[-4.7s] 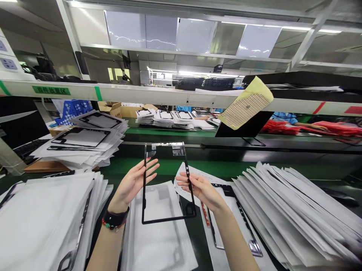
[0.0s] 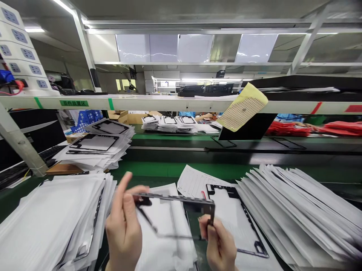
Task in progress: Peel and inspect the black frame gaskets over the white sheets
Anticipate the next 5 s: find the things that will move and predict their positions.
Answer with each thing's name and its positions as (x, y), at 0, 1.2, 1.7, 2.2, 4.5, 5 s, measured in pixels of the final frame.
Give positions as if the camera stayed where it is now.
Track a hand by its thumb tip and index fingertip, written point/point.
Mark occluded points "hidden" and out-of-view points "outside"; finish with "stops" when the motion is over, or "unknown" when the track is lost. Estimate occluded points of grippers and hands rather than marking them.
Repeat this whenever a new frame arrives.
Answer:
black frame gasket: (173, 215) (141, 233) (131, 234) (159, 198) (143, 210) (154, 222)
left hand: (133, 195)/(135, 177) (74, 214)/(104, 219) unknown
right hand: (208, 224)/(199, 221) (221, 266)/(220, 246) outside/(208, 247) (214, 186)/(201, 200) (195, 190)/(182, 191) (192, 193)/(177, 201)

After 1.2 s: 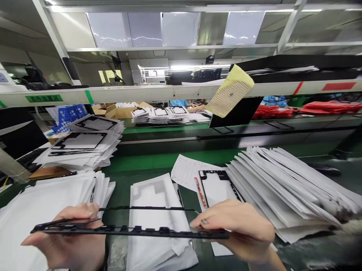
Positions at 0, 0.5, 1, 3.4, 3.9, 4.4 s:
black frame gasket: (136, 224) (124, 227) (150, 189) (135, 203) (147, 212) (168, 190)
right hand: (207, 244)/(203, 229) (200, 258)/(192, 232) (201, 171)/(190, 186) (184, 177)/(172, 179) (182, 181)/(169, 189) (187, 196)/(182, 204)

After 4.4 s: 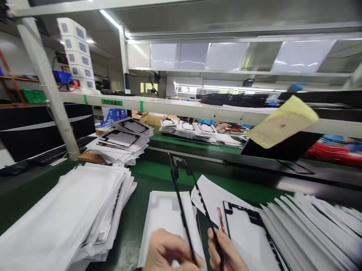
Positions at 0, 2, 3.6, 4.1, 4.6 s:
black frame gasket: (195, 215) (64, 201) hidden hidden hidden
black frame gasket: hidden hidden (196, 234) (223, 258) (218, 247)
white foam sheet: (169, 224) (171, 241) (80, 199) stops
left hand: (196, 264)/(193, 263) (134, 224)/(133, 214) (143, 222)/(155, 185) (180, 261)/(198, 234) (171, 228)/(183, 222)
right hand: (216, 230)/(205, 237) (194, 233)/(193, 240) (225, 236)/(229, 236) (222, 240)/(223, 236) (225, 243)/(226, 238)

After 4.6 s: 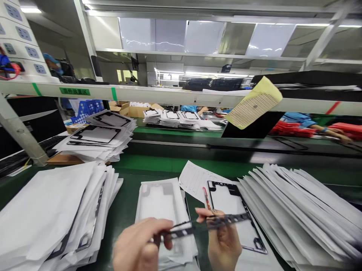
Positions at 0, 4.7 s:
left hand: (152, 220)/(166, 211) (147, 209)/(156, 206)
right hand: (209, 217)/(209, 213) (229, 242)/(209, 239)

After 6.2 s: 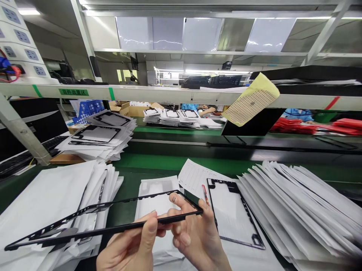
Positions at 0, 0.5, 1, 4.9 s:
black frame gasket: (113, 220) (161, 195) (173, 184) hidden
left hand: (157, 210)/(154, 213) (142, 200)/(145, 213) (155, 203)/(154, 195) (154, 197)/(170, 177)
right hand: (199, 197)/(175, 203) (189, 199)/(183, 204) (193, 201)/(187, 201) unknown

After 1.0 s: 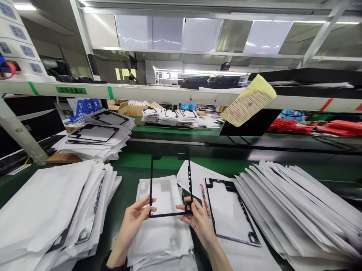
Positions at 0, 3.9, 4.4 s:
black frame gasket: hidden (183, 199) (196, 217)
left hand: (153, 203)/(152, 195) (152, 196)/(168, 176) unknown

